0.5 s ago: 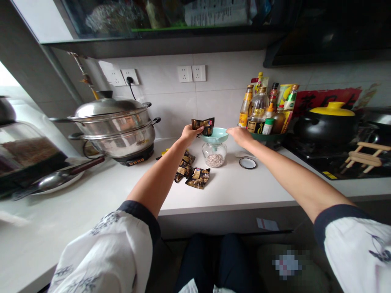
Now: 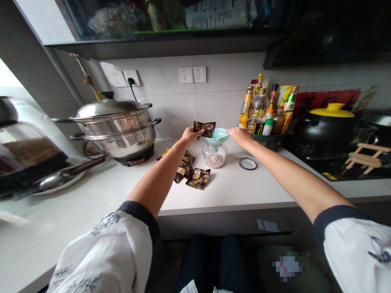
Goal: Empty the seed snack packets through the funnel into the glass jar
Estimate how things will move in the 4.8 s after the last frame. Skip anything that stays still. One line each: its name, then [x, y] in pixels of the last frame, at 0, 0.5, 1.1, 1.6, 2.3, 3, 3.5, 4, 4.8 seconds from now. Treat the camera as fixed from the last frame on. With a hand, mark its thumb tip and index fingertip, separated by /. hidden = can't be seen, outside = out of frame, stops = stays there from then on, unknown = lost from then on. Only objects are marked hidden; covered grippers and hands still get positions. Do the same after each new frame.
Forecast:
left hand: [207, 130]/[202, 131] [207, 130]/[202, 132] [206, 128]/[201, 131] [208, 132]/[204, 132] [209, 128]/[207, 123] [215, 128]/[207, 125] [210, 129]/[208, 128] [212, 130]/[207, 129] [213, 133]/[207, 132]

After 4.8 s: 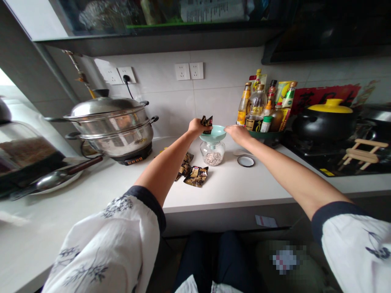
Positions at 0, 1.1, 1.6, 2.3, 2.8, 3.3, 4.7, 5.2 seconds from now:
black and gold snack packet: [206, 124] [209, 123] [207, 121] [208, 119] [211, 119] stops
left hand: [211, 130]/[205, 129] [212, 126]/[207, 127] [209, 129]/[209, 124] [210, 124]/[207, 121] [209, 123]/[204, 121] [204, 124]/[201, 124] [203, 121]/[203, 120] [202, 122]/[202, 121]
right hand: [229, 133]/[226, 133] [229, 132]/[225, 133] [230, 132]/[222, 131] [221, 125]/[220, 120] [216, 124]/[220, 122] stops

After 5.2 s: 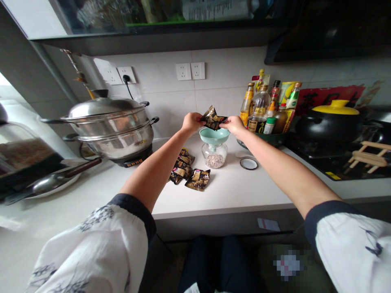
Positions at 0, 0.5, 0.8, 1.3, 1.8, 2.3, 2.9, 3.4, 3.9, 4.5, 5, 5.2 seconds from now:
right hand: [218, 126]/[222, 125] [217, 126]/[221, 120] [218, 121]/[222, 121] [220, 122]/[223, 121] [220, 124]/[223, 123] [214, 128]/[217, 124] [215, 127]/[218, 123] [212, 128]/[214, 122] [213, 129]/[219, 122] unknown

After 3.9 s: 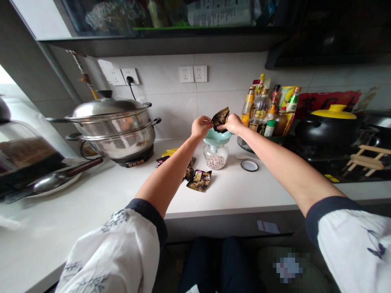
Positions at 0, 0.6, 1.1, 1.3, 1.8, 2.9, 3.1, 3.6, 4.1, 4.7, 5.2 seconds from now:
left hand: [213, 126]/[211, 122] [212, 128]/[212, 123] [211, 127]/[210, 127] [211, 128]/[210, 127] [214, 128]/[208, 129] [214, 127]/[212, 130] [215, 128]/[212, 129] [213, 127]/[209, 130] [213, 129]/[209, 128] stops

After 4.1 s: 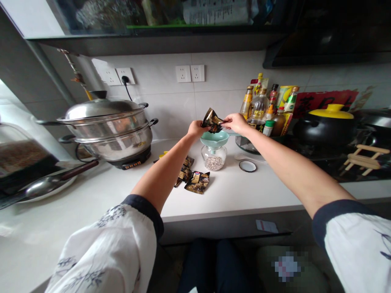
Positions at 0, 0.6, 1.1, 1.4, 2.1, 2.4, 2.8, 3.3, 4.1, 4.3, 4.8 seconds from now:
left hand: [211, 130]/[207, 129] [208, 128]/[206, 126] [207, 129]/[206, 128] [208, 130]/[206, 129] [204, 126]/[204, 129] [209, 120]/[206, 122] [209, 126]/[207, 122] [207, 126]/[207, 122] stops

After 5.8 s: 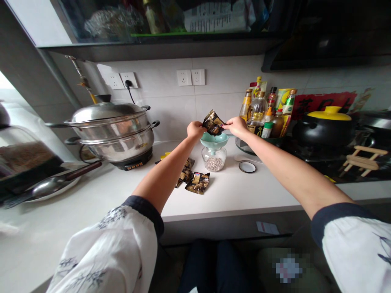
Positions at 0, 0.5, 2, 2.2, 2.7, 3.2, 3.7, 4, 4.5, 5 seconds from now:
black and gold snack packet: [213, 123] [214, 123] [211, 123] [213, 122] [214, 120] [212, 115] [199, 163] [201, 173] [201, 174] [198, 177]
left hand: [206, 131]/[205, 127] [206, 131]/[206, 128] [210, 126]/[204, 128] [211, 124]/[203, 126] [211, 123]/[204, 121] [189, 131]/[188, 131] [181, 169]/[183, 166] [178, 176]/[179, 175] [181, 178]/[179, 173] [182, 177]/[185, 177]
right hand: [221, 127]/[223, 127] [222, 126]/[223, 127] [220, 126]/[221, 126] [221, 126]/[222, 125] [223, 124]/[224, 125] [221, 124]/[222, 119] [209, 168]/[211, 161] [209, 178]/[211, 168] [207, 178]/[209, 172] [205, 179]/[206, 173]

